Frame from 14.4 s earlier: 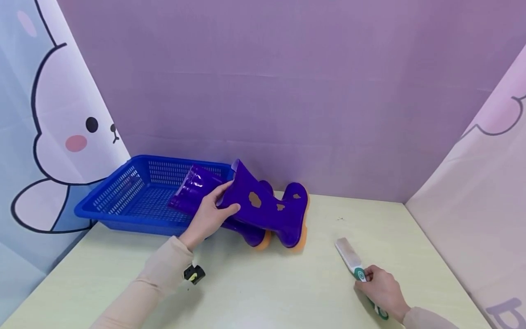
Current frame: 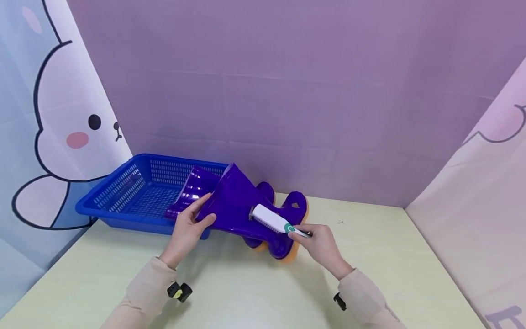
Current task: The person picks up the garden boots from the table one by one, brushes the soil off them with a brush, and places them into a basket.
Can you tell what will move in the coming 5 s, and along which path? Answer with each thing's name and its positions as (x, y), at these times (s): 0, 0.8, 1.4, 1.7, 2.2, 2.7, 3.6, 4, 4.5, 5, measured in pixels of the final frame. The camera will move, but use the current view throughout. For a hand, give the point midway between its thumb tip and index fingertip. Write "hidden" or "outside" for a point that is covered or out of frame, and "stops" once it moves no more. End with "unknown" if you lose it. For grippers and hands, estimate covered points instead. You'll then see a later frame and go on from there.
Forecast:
white brush with green handle: (287, 228) (295, 226) (297, 225) (313, 226) (313, 231) (309, 224) (305, 227) (308, 228) (297, 226) (308, 226)
right hand: (288, 233) (297, 232) (299, 231) (314, 233) (315, 236) (311, 230) (307, 233) (310, 233) (301, 230) (311, 232)

